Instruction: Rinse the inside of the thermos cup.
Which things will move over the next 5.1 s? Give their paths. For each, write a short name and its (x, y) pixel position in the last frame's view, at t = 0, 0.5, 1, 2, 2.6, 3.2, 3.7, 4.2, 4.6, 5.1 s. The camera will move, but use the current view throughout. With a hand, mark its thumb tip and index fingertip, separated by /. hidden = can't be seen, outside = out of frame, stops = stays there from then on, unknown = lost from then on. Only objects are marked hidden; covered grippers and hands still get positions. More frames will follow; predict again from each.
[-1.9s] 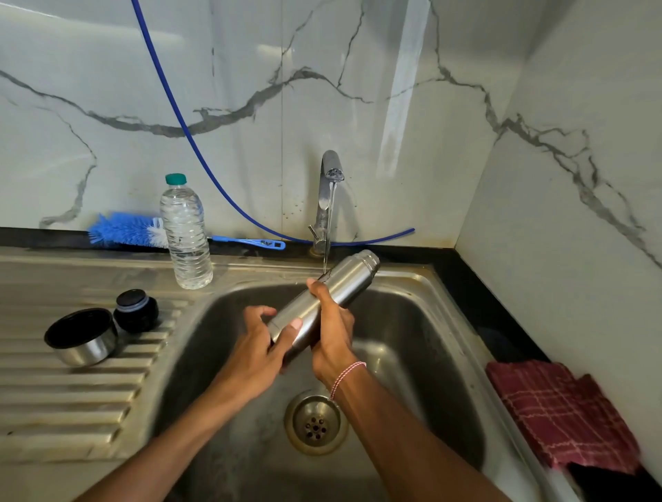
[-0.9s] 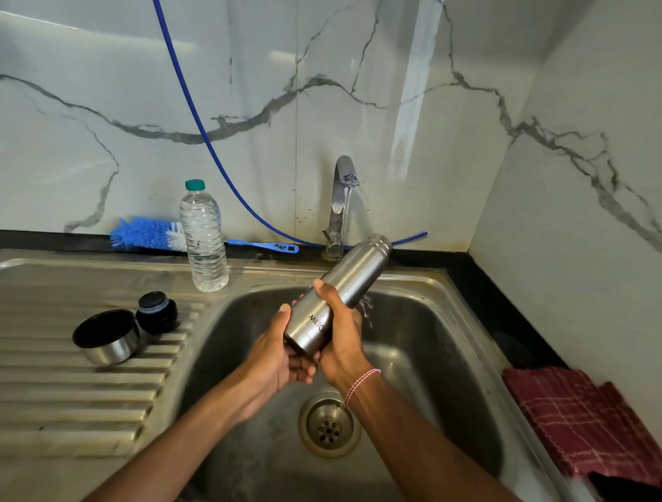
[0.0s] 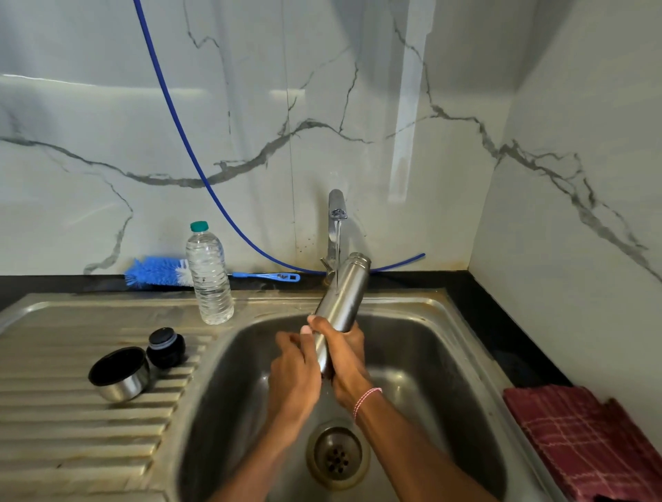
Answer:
stainless steel thermos bottle: (340, 308) (337, 315) (317, 338) (283, 321) (271, 326) (278, 321) (275, 319) (274, 326) (275, 331) (278, 372)
left hand: (305, 323)/(302, 342) (293, 315)/(299, 337) (328, 327)/(314, 323) (286, 306)/(277, 311) (270, 309)/(264, 320) (287, 312)/(268, 307) (284, 309)/(267, 305) (283, 313)/(263, 310) (282, 303)/(255, 310) (299, 329)/(265, 337)
right hand: (306, 322)/(323, 316) (311, 323)/(333, 317) (309, 367)/(315, 327) (339, 302)/(332, 308) (331, 312)/(321, 320) (337, 318)/(327, 323) (331, 319)/(321, 325) (323, 339)/(334, 356) (316, 345)/(325, 382) (321, 358)/(308, 356)

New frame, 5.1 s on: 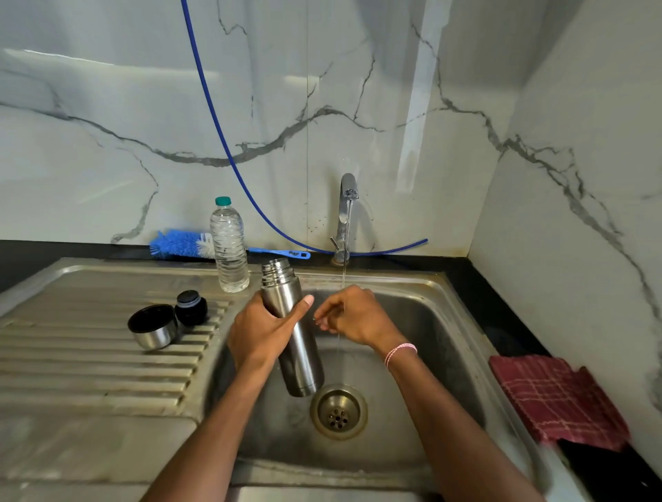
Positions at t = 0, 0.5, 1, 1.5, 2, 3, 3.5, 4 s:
stainless steel thermos bottle: (292, 329) (291, 328) (307, 327) (361, 332) (371, 312) (371, 368) (374, 376) (385, 352)
left hand: (313, 293)/(280, 300) (312, 300)/(277, 303) (326, 308)/(298, 304) (266, 284)/(284, 296) (261, 286)/(274, 292) (268, 292)/(275, 291) (264, 290)/(270, 290) (266, 291)/(270, 291)
right hand: (329, 322)/(318, 320) (372, 305)/(367, 301) (331, 338)/(336, 319) (339, 346)/(360, 299) (361, 300)/(378, 295) (339, 369)/(352, 318) (337, 346)/(354, 360) (370, 354)/(355, 359)

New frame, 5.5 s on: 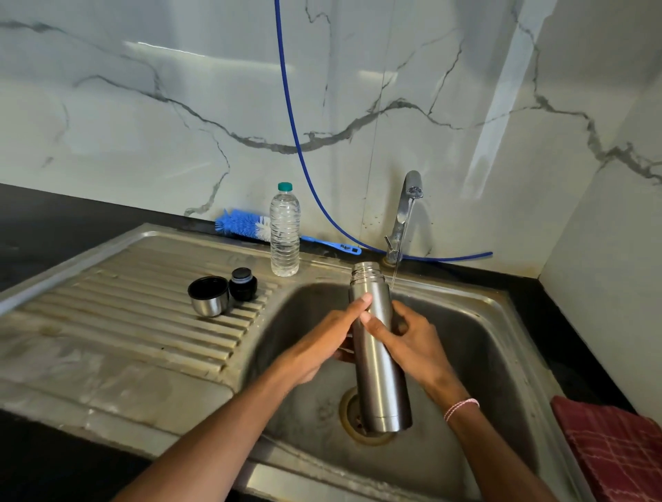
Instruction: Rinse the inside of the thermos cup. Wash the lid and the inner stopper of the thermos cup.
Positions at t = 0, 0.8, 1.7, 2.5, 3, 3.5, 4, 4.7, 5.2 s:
stainless steel thermos bottle: (376, 348) (292, 322) (292, 299) (66, 228) (87, 245) (100, 245) (105, 243) (86, 243) (86, 243)
steel cup lid with black lining: (209, 296) (209, 296) (209, 296) (209, 296) (209, 296) (210, 296) (213, 295) (295, 303) (368, 319)
left hand: (372, 296)/(384, 323) (303, 298)/(292, 299) (267, 277)/(234, 242) (103, 266)/(82, 247) (115, 269)/(95, 258) (128, 281)/(93, 262) (131, 280)/(98, 261) (304, 304)/(296, 269) (380, 335)/(367, 302)
right hand: (362, 317)/(369, 305) (344, 347)/(346, 334) (314, 348)/(330, 293) (121, 270)/(142, 234) (160, 319)/(151, 309) (197, 305)/(208, 285) (200, 305)/(211, 292) (296, 309)/(307, 313) (377, 322)/(377, 327)

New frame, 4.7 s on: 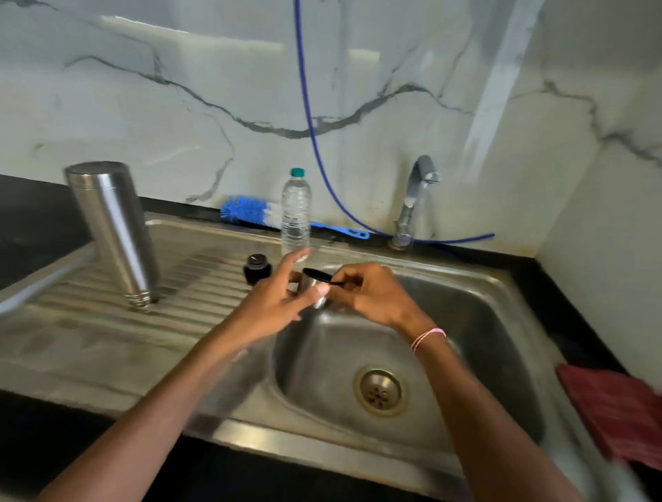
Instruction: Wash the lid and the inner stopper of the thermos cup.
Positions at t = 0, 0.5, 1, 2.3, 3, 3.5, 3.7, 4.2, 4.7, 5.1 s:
steel cup lid with black lining: (316, 287) (379, 301) (398, 302) (379, 292) (397, 299) (400, 295) (391, 294) (392, 294) (393, 297) (401, 295)
left hand: (331, 287)/(316, 254) (392, 315)/(377, 284) (398, 308)/(401, 282) (384, 278)/(384, 284) (397, 281)/(399, 295) (403, 281)/(400, 286) (385, 277)/(398, 299) (387, 275)/(397, 297) (388, 277)/(399, 299) (398, 273)/(404, 292)
right hand: (320, 292)/(330, 296) (389, 303)/(389, 307) (407, 288)/(395, 296) (385, 300)/(380, 301) (404, 292)/(397, 303) (414, 286)/(399, 296) (402, 288)/(396, 297) (403, 289)/(397, 298) (403, 290)/(399, 299) (411, 285)/(404, 296)

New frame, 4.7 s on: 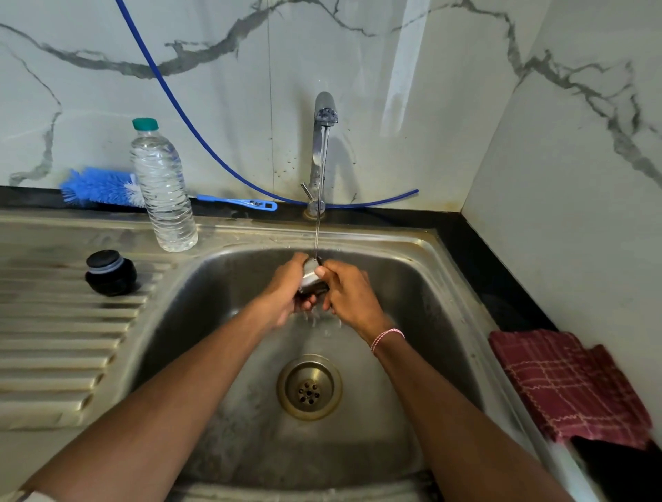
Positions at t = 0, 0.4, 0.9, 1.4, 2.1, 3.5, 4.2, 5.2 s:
left hand: (303, 255)/(320, 280) (313, 250)/(324, 270) (322, 251)/(315, 256) (304, 254)/(309, 275) (303, 259)/(315, 281) (306, 260)/(312, 289) (319, 254)/(324, 277) (305, 257)/(311, 284)
right hand: (320, 270)/(315, 282) (329, 262)/(323, 276) (330, 257)/(318, 276) (320, 269)/(312, 286) (309, 284)/(311, 298) (300, 295)/(303, 303) (316, 279)/(315, 285) (302, 289)/(310, 303)

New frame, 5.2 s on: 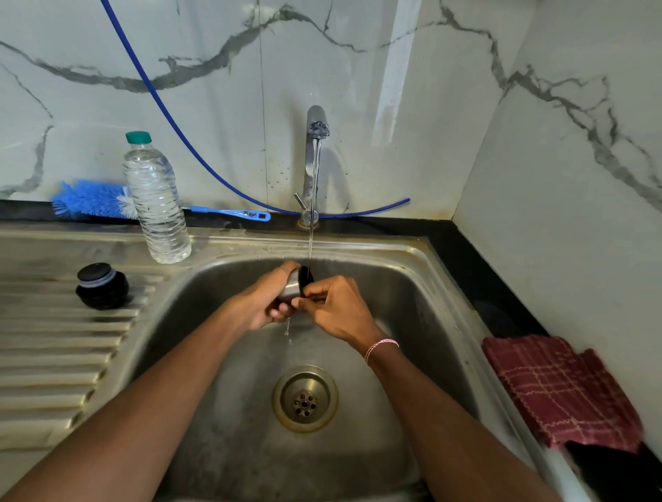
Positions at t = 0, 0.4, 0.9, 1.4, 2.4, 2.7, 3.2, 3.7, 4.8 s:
steel cup lid with black lining: (296, 285) (294, 289) (303, 302) (300, 313) (291, 276) (306, 288) (298, 284) (291, 275) (293, 280)
left hand: (299, 267)/(305, 293) (294, 270)/(306, 298) (291, 276)/(300, 300) (299, 313)/(291, 314) (297, 290)/(293, 259) (293, 277)/(308, 278) (288, 266)/(312, 280) (286, 259)/(295, 265) (286, 261)/(302, 258)
right hand: (296, 299)/(304, 313) (300, 300)/(297, 305) (317, 281)/(308, 297) (289, 273)/(288, 301) (289, 295)/(286, 283) (300, 302)/(299, 306) (300, 301)/(303, 302) (293, 289)/(288, 287) (292, 274)/(292, 290)

